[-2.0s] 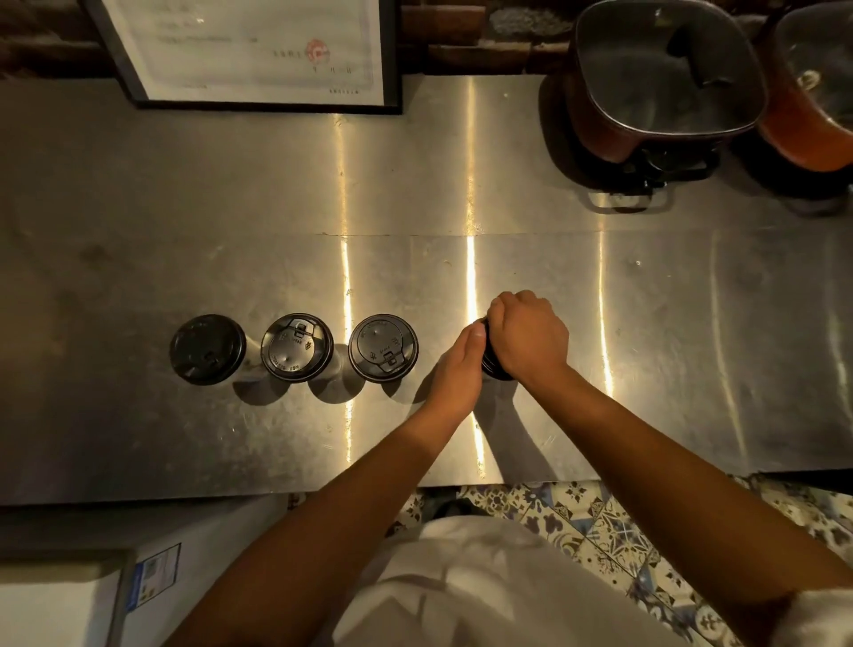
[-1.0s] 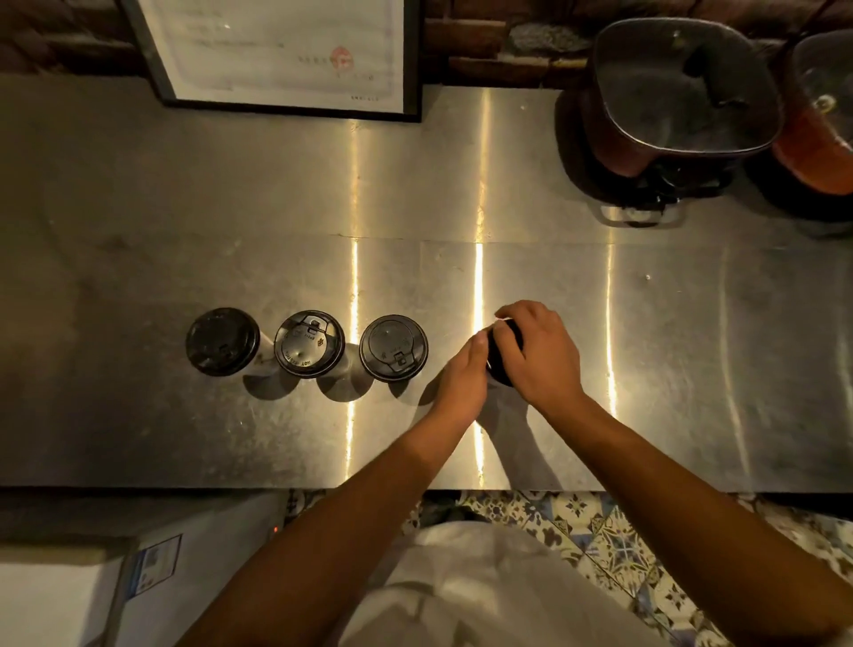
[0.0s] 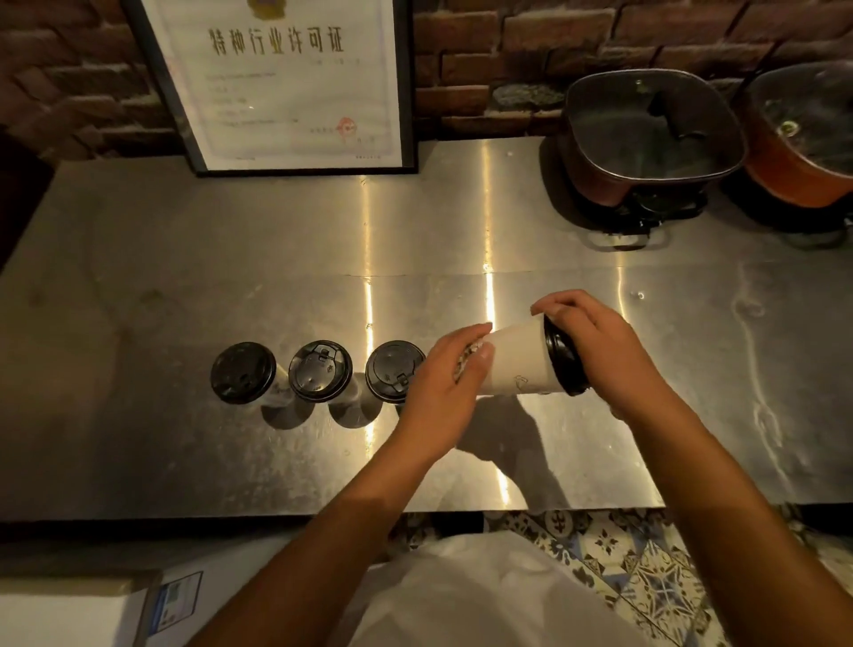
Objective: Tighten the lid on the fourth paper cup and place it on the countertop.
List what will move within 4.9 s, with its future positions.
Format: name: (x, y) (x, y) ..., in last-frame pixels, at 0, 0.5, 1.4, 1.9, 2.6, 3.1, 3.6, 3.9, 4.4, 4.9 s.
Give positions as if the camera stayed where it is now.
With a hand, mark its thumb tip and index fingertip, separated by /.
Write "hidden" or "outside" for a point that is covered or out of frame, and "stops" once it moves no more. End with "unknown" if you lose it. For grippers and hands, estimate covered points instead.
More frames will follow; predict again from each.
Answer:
white paper cup with black lid: (520, 358) (489, 331) (471, 347) (447, 346) (462, 336) (473, 325) (470, 327) (467, 327) (480, 328) (467, 332)
left hand: (484, 345)/(490, 324) (463, 315)/(440, 282) (420, 341)/(421, 308) (396, 306)/(400, 315) (422, 318)/(412, 300) (422, 304)/(422, 288) (409, 286)/(427, 281) (420, 324)/(425, 296) (431, 331)/(444, 309) (418, 324)/(419, 300)
right hand: (552, 303)/(533, 308) (555, 266)/(515, 291) (520, 284)/(486, 306) (532, 298)/(499, 280) (530, 283)/(488, 287) (539, 273)/(503, 277) (549, 282)/(516, 265) (535, 277)/(500, 272) (543, 266)/(495, 271) (542, 277)/(503, 264)

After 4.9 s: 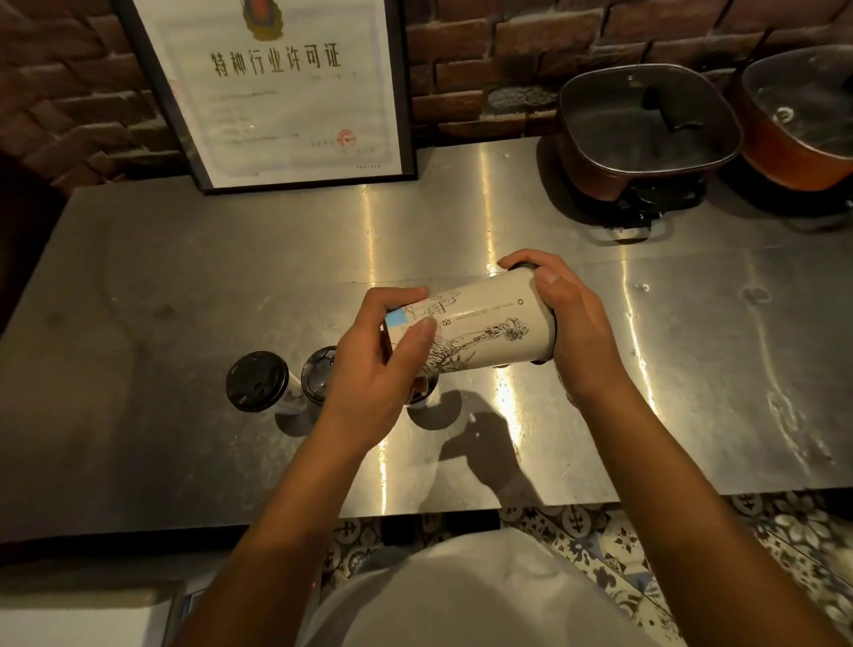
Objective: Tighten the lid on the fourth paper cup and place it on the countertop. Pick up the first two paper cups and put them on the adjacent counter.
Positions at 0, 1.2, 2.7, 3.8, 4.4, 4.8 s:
white paper cup with black lid: (473, 324) (508, 325) (497, 369) (509, 365) stops
white paper cup with black lid: (319, 376) (319, 376) (319, 376) (319, 376) (300, 373) (294, 370)
left hand: (426, 319)/(425, 296) (483, 318)/(484, 291) (482, 363)/(474, 333) (288, 383)/(279, 358) (277, 397)/(224, 349) (278, 393)/(246, 346)
right hand: (544, 267)/(505, 258) (543, 311)/(548, 266) (513, 357)/(534, 341) (391, 348)/(412, 283) (300, 401)/(347, 325) (298, 394)/(340, 336)

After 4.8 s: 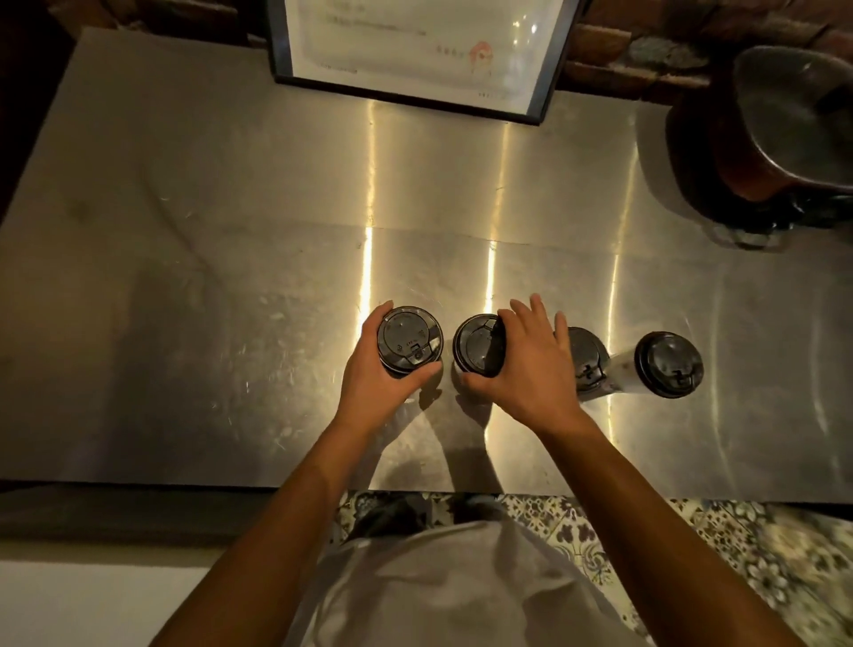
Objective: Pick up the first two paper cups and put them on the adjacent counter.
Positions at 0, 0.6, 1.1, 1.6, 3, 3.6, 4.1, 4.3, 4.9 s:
white paper cup with black lid: (409, 343) (392, 332) (390, 342) (456, 471) hidden hidden hidden hidden hidden
white paper cup with black lid: (480, 348) (467, 333) (523, 331) (580, 408) hidden hidden hidden hidden hidden
left hand: (441, 367)/(392, 302) (417, 342)/(366, 295) (430, 363)/(350, 296) (541, 493)/(388, 448) unknown
right hand: (456, 369)/(498, 308) (439, 355)/(478, 298) (493, 360)/(536, 262) (576, 458)/(558, 327) unknown

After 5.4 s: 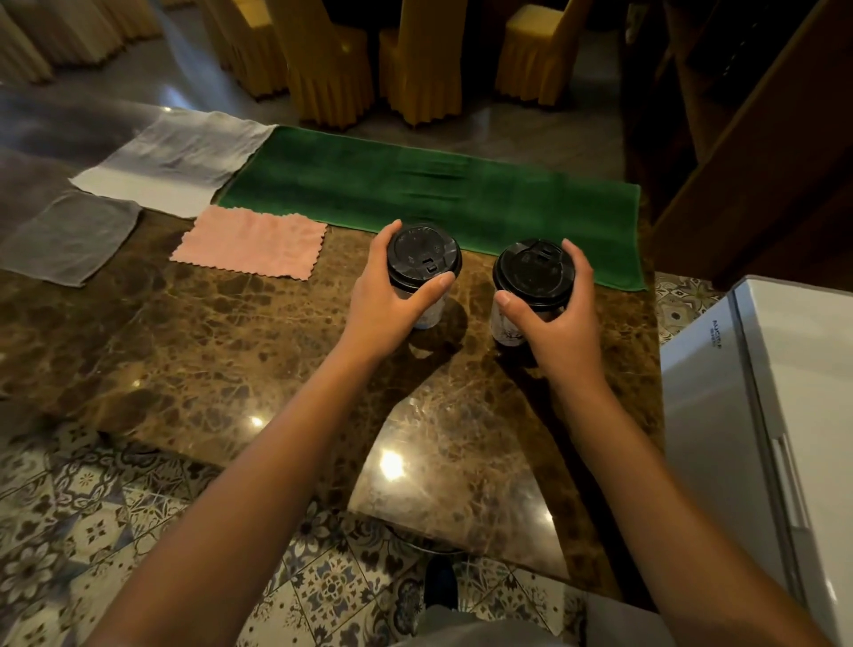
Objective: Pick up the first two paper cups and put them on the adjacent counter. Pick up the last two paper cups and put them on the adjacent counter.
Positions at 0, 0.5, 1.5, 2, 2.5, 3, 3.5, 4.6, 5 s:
left hand: (450, 276)/(402, 225) (447, 271)/(396, 221) (63, 461)/(4, 405) outside unknown
right hand: (499, 292)/(561, 238) (498, 289)/(569, 238) (162, 455)/(170, 353) outside unknown

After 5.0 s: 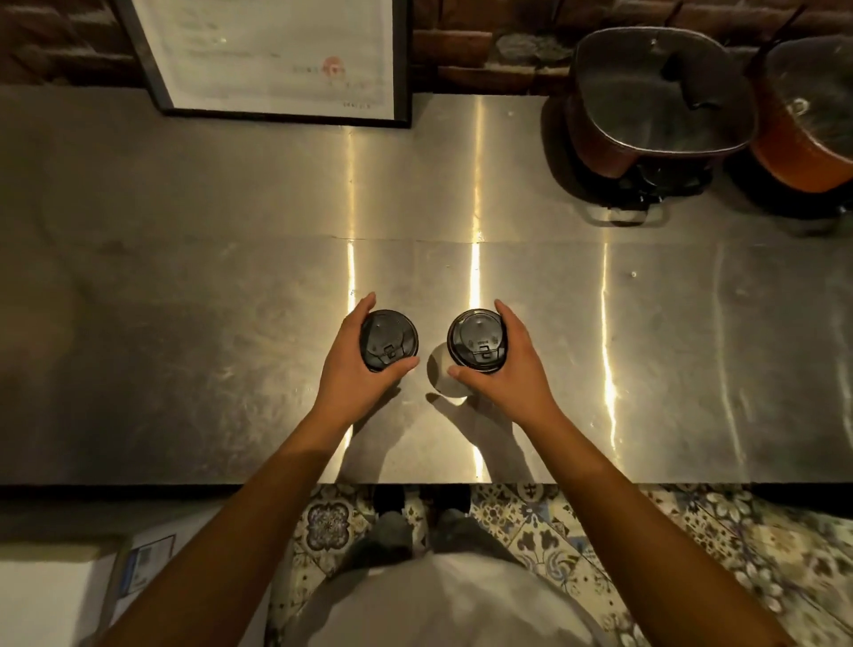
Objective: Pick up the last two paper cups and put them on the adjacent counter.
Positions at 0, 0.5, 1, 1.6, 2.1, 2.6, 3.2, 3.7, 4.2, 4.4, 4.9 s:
white paper cup with black lid: (476, 344) (476, 339) (460, 282) outside hidden hidden hidden hidden hidden hidden hidden
white paper cup with black lid: (389, 343) (385, 343) (326, 296) outside hidden hidden hidden hidden hidden hidden hidden
left hand: (421, 360)/(374, 294) (422, 363)/(377, 306) (377, 328)/(297, 248) outside unknown
right hand: (449, 368)/(496, 302) (454, 367)/(485, 301) (432, 325)/(476, 221) outside unknown

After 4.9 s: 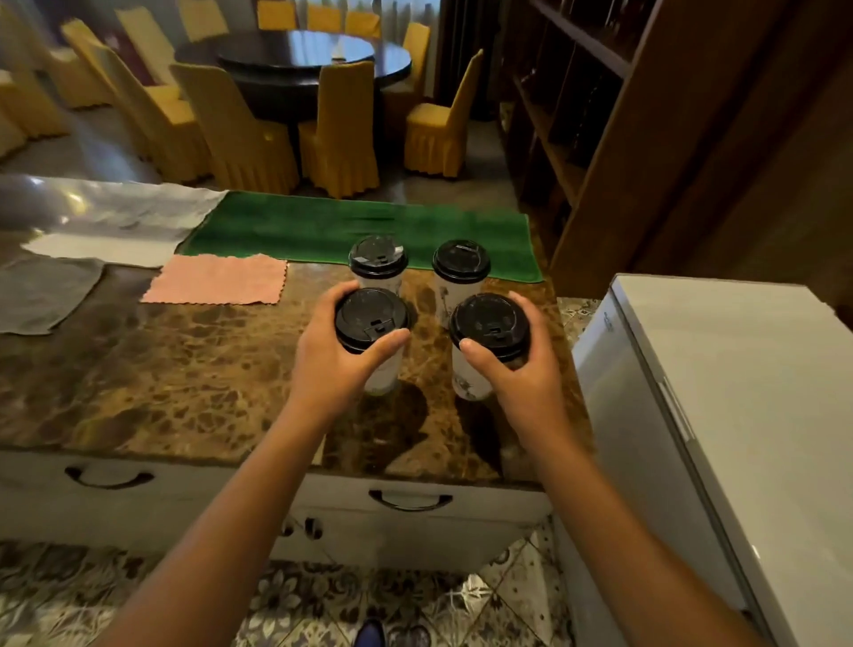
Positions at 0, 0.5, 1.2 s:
white paper cup with black lid: (485, 344) (449, 321) (450, 317)
white paper cup with black lid: (375, 336) (369, 309) (370, 309)
left hand: (406, 331)/(364, 283) (394, 307)/(363, 270) (366, 286)/(341, 261)
right hand: (464, 342)/(509, 293) (432, 324)/(480, 286) (455, 295)/(508, 263)

